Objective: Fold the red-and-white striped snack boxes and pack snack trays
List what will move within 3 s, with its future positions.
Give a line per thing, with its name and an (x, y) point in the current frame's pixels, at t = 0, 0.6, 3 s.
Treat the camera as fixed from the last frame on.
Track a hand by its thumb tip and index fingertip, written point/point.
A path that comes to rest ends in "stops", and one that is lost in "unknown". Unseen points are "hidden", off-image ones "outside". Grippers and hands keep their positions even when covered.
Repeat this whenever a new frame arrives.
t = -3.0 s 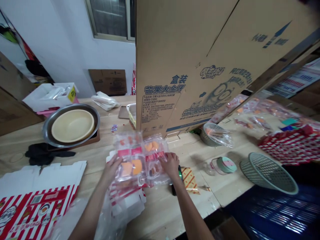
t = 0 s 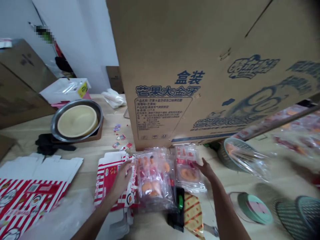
large clear plastic bag: (65, 217) (65, 217) (60, 213)
stack of small flat striped boxes: (114, 183) (114, 187) (114, 190)
left hand: (130, 168)/(133, 164) (115, 175)/(113, 170) (4, 210)/(16, 199)
right hand: (193, 160)/(197, 157) (124, 187)/(130, 170) outside/(139, 224)

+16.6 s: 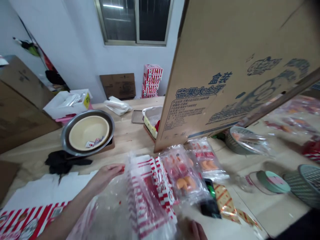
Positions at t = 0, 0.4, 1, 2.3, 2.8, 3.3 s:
large clear plastic bag: (120, 203) outside outside outside outside outside
left hand: (122, 168)/(124, 167) (130, 232)/(129, 232) outside outside/(58, 234) outside/(101, 231) outside

